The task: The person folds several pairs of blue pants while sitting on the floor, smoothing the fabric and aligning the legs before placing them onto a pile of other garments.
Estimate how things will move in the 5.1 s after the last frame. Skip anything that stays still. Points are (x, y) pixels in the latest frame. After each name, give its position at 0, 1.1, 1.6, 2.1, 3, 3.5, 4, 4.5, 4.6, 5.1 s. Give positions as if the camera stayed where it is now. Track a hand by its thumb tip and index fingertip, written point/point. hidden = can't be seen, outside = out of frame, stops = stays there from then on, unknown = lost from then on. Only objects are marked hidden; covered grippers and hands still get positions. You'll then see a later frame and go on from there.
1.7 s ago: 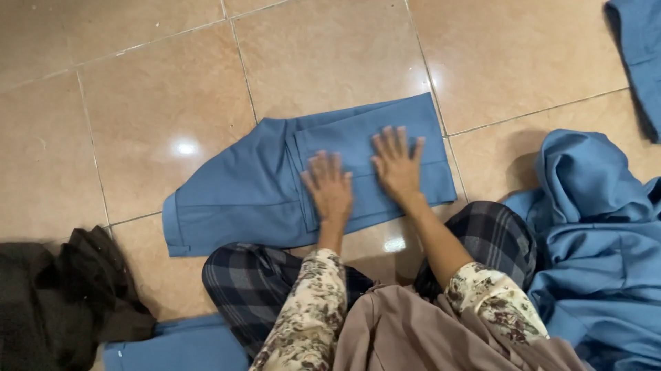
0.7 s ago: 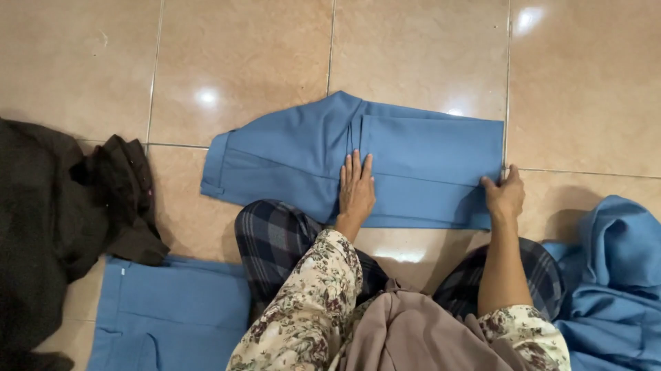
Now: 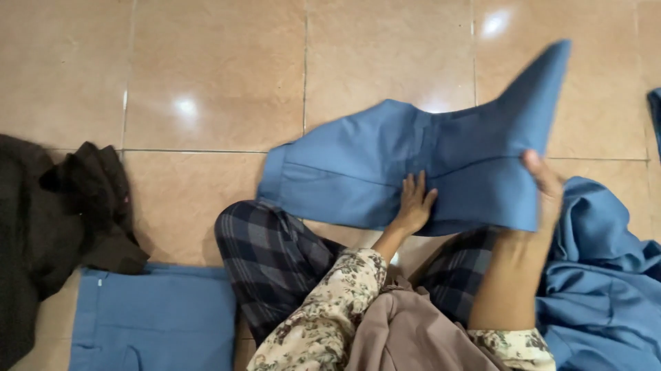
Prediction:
blue pants: (423, 165) (362, 164) (363, 164) (343, 161) (367, 161) stops
left hand: (435, 190)/(422, 172) (292, 154)/(286, 151) (309, 170)/(285, 175) (298, 156)/(284, 158) (344, 193)/(346, 181) (317, 168)/(297, 169) (315, 149)/(299, 147) (304, 156)/(296, 152) (303, 156)/(295, 152) (369, 179)/(367, 154)
right hand: (526, 163)/(523, 143) (306, 192)/(306, 164) (331, 233)/(336, 193) (384, 224)/(364, 189) (407, 199)/(413, 185) (410, 201)/(417, 195) (421, 197)/(427, 193) (423, 165)/(430, 165) (423, 163)/(430, 165) (405, 161)/(414, 145)

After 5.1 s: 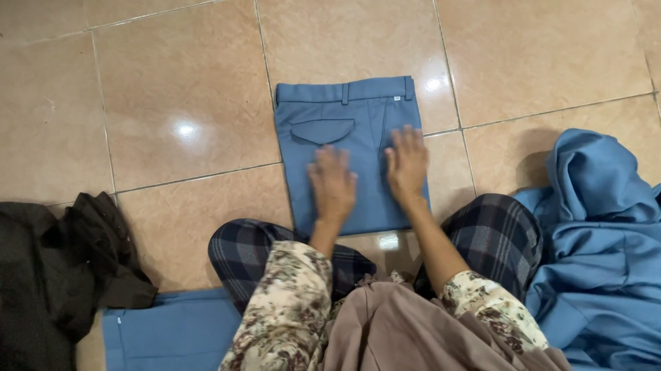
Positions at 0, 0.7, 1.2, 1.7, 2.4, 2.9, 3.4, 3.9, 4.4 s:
blue pants: (352, 155) (352, 155) (355, 154) (353, 158) (365, 169) (374, 168) (374, 166) (337, 159) (165, 352)
left hand: (354, 175)/(346, 150) (354, 175)/(346, 152) (381, 244)/(377, 225) (362, 213)/(358, 223) (397, 257)/(396, 254) (324, 164)/(297, 168) (325, 163)/(316, 168) (267, 168)/(270, 170) outside
right hand: (388, 148)/(393, 131) (362, 171)/(368, 146) (407, 161)/(419, 136) (400, 177)/(411, 160) (410, 151)/(421, 141) (417, 157)/(432, 149) (407, 180)/(423, 158) (382, 142)/(386, 124) (170, 302)/(149, 276)

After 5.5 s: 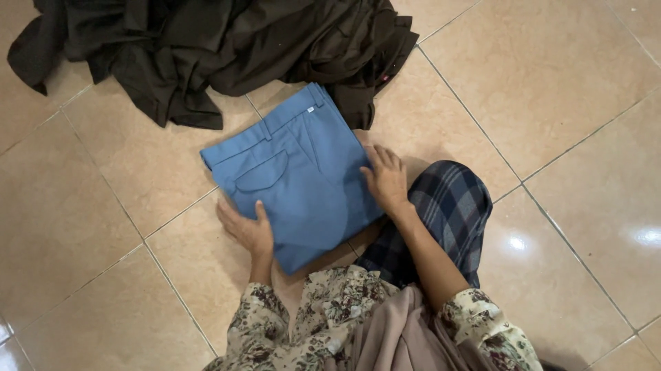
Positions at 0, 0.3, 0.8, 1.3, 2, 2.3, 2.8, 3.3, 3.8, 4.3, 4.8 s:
blue pants: (294, 177) (293, 158) stops
blue pants: hidden hidden hidden hidden outside outside outside outside (623, 367) outside outside
left hand: (259, 199)/(218, 200) (324, 172)/(298, 151) (444, 157)/(429, 125) (551, 231)/(551, 194) (600, 318)/(617, 286) (558, 279)/(563, 244) (571, 330)/(577, 299) (561, 255)/(536, 244) (470, 179)/(468, 163) (602, 235)/(606, 227) (593, 303)/(604, 291)
right hand: (362, 168)/(366, 147) (354, 173)/(360, 145) (446, 171)/(468, 147) (542, 237)/(573, 230) (592, 317)/(638, 325) (555, 268)/(595, 256) (658, 363)/outside (555, 295)/(576, 278) (534, 291)/(546, 268) (619, 302)/(621, 300) (639, 310)/(643, 302)

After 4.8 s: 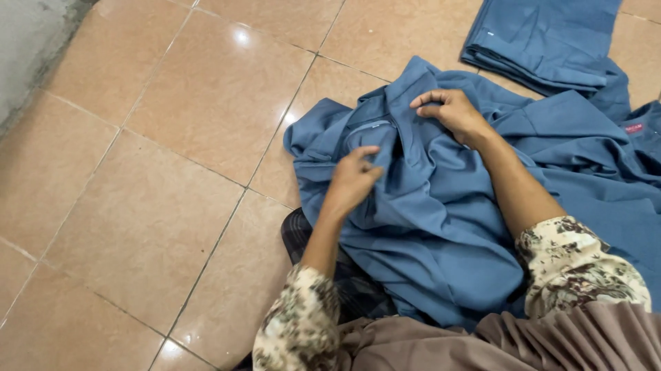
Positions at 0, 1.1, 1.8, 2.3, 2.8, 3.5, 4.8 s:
blue pants: (434, 196) outside (553, 240) (441, 170) (392, 137) (367, 180) (316, 142)
left hand: (379, 171)/(378, 149) (512, 112)/(504, 128) (447, 123)/(439, 132) (312, 112)/(312, 118) (248, 140)/(248, 147) (312, 157)/(312, 172) (299, 157)/(318, 159)
right hand: (419, 111)/(415, 102) (653, 149)/(640, 107) (452, 205)/(462, 199) (386, 176)/(380, 169) (334, 136)/(332, 135) (328, 203)/(315, 184) (325, 191)/(328, 195)

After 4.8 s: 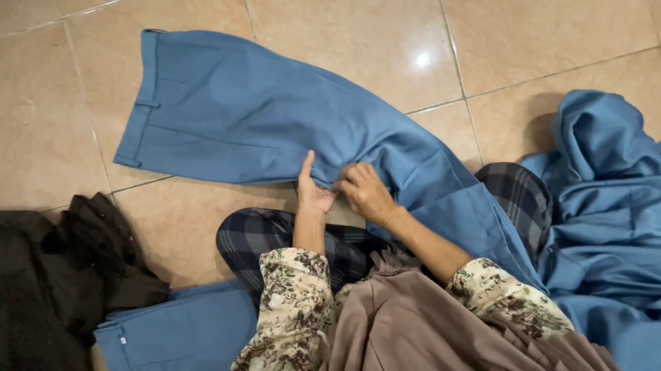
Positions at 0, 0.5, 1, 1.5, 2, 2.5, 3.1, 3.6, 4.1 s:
blue pants: (346, 134) (315, 147) (287, 144) (275, 146) (278, 142) (285, 145) (284, 142) (285, 138) (281, 146)
left hand: (310, 152)/(329, 154) (218, 146)/(232, 139) (236, 155)/(229, 171) (204, 181)/(204, 192) (273, 150)/(270, 135) (286, 115)/(285, 107) (282, 110)/(280, 109) (264, 98)/(262, 99) (271, 108)/(267, 102)
right hand: (340, 187)/(342, 191) (386, 177)/(367, 162) (414, 159)/(409, 127) (408, 145)/(394, 120) (363, 120)/(364, 98) (374, 108)/(369, 105) (455, 108)/(462, 107) (446, 108)/(448, 106) (442, 123)/(447, 115)

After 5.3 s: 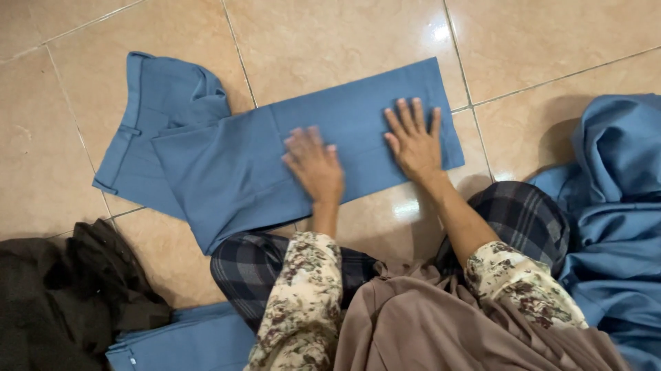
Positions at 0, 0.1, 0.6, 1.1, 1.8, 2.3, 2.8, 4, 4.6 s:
blue pants: (274, 155) (274, 155) (274, 155) (274, 155) (274, 155) (267, 155) (274, 158) (289, 141) (283, 138)
left hand: (333, 147)/(312, 127) (361, 146)/(344, 126) (326, 137)/(304, 120) (306, 123)/(286, 106) (316, 167)/(293, 155) (312, 169)/(290, 157) (334, 165)/(315, 154) (278, 151)/(306, 154) (322, 152)/(312, 132)
right hand: (385, 134)/(384, 109) (367, 147)/(363, 123) (371, 123)/(371, 99) (390, 97)/(398, 69) (397, 130)/(395, 111) (427, 118)/(451, 104) (441, 111)/(453, 91) (317, 157)/(324, 120) (367, 146)/(364, 131)

